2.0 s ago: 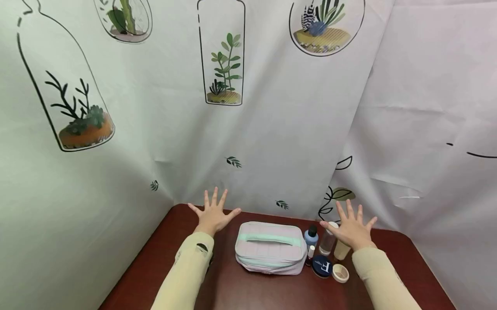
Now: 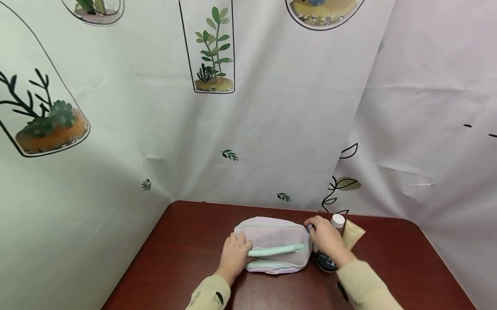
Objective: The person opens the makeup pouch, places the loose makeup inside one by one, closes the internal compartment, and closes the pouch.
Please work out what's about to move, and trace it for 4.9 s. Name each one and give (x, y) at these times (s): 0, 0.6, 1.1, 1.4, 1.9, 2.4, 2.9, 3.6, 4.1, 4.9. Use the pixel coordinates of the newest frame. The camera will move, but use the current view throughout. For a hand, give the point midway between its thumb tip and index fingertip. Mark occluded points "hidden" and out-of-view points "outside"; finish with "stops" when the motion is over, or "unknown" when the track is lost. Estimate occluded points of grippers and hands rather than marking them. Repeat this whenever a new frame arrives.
left hand: (247, 258) (246, 259) (248, 256) (249, 255) (250, 253) (249, 250) (252, 253) (245, 247) (249, 270) (265, 264)

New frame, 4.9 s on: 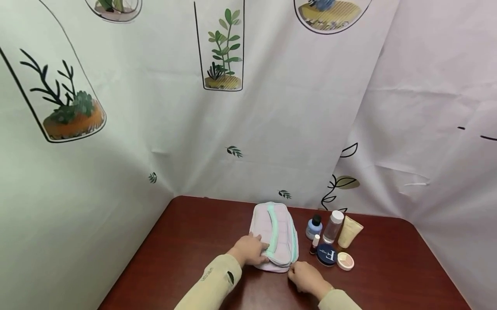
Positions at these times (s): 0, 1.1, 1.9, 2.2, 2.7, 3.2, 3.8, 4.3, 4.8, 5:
pink makeup pouch with mint handle and lining: (274, 237) (269, 241) (269, 239) (268, 238) (269, 238) (268, 238) (265, 246) stops
left hand: (266, 257) (264, 260) (270, 252) (273, 249) (277, 251) (276, 254) (265, 264) (264, 261) (259, 257) (260, 260)
right hand: (288, 282) (295, 269) (292, 281) (286, 282) (280, 274) (288, 270) (286, 254) (278, 276) unknown

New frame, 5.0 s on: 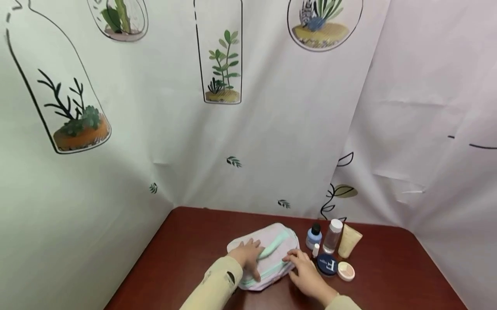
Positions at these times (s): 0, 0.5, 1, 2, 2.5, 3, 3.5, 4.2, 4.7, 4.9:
pink makeup pouch with mint handle and lining: (265, 255) (272, 254) (272, 255) (270, 253) (268, 247) stops
small dark nail polish bottle with white cap: (315, 253) (315, 253) (314, 252) (313, 249) (290, 236) (270, 223) (262, 219) (259, 216) (256, 219) (257, 220)
left hand: (260, 269) (258, 264) (246, 265) (244, 231) (243, 214) (243, 220) stops
right hand: (282, 274) (289, 274) (306, 252) (310, 244) (290, 233) (269, 224) (261, 221) (259, 219) (256, 224) (257, 229)

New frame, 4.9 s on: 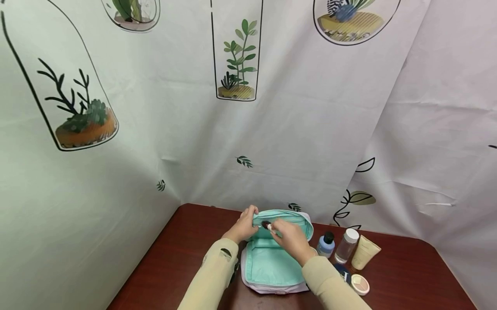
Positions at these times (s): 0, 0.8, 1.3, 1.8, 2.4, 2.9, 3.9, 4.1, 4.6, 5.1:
pink makeup pouch with mint handle and lining: (277, 252) (277, 253) (278, 252) (279, 253) (279, 250) (281, 253) (283, 259) stops
small dark nail polish bottle with white cap: (268, 226) (268, 226) (267, 228) (263, 228) (258, 229) (259, 228) (263, 233) stops
left hand: (254, 223) (254, 223) (253, 225) (251, 220) (252, 213) (254, 215) (257, 219) (258, 219) (260, 221) (261, 221)
right hand: (268, 235) (268, 236) (265, 234) (262, 228) (259, 230) (260, 233) (324, 256) (335, 268) (332, 274) (328, 275)

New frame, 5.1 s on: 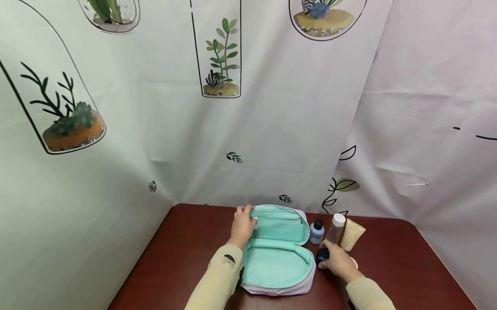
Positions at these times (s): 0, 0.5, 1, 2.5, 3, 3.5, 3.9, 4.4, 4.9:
round navy compact with white lettering: (324, 257) (308, 237) (282, 218) (270, 220) (268, 228) (266, 231) stops
small round cream makeup jar: (353, 263) (353, 263) (353, 263) (353, 263) (353, 263) (353, 263) (353, 263) (348, 263) (339, 260)
right hand: (318, 260) (304, 233) (281, 217) (267, 219) (265, 228) (268, 231) (302, 244) (347, 264) (335, 261)

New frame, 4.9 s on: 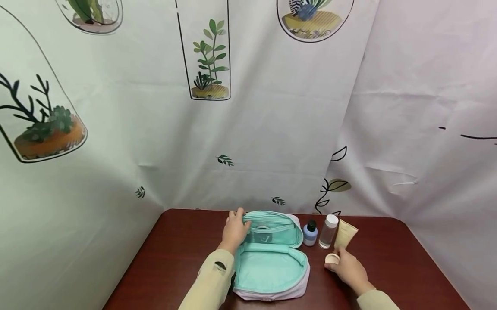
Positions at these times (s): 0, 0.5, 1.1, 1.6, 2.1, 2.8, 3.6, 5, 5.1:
small round cream makeup jar: (332, 261) (279, 222) (276, 226) hidden hidden (279, 238) (279, 238) hidden hidden
clear bottle with white cap: (328, 232) (328, 232) (328, 232) (328, 232) (328, 232) (327, 232) (326, 215) (256, 249) (256, 251)
right hand: (329, 262) (280, 225) (273, 228) (278, 235) (280, 237) (328, 223) (324, 206) (262, 247) (265, 250)

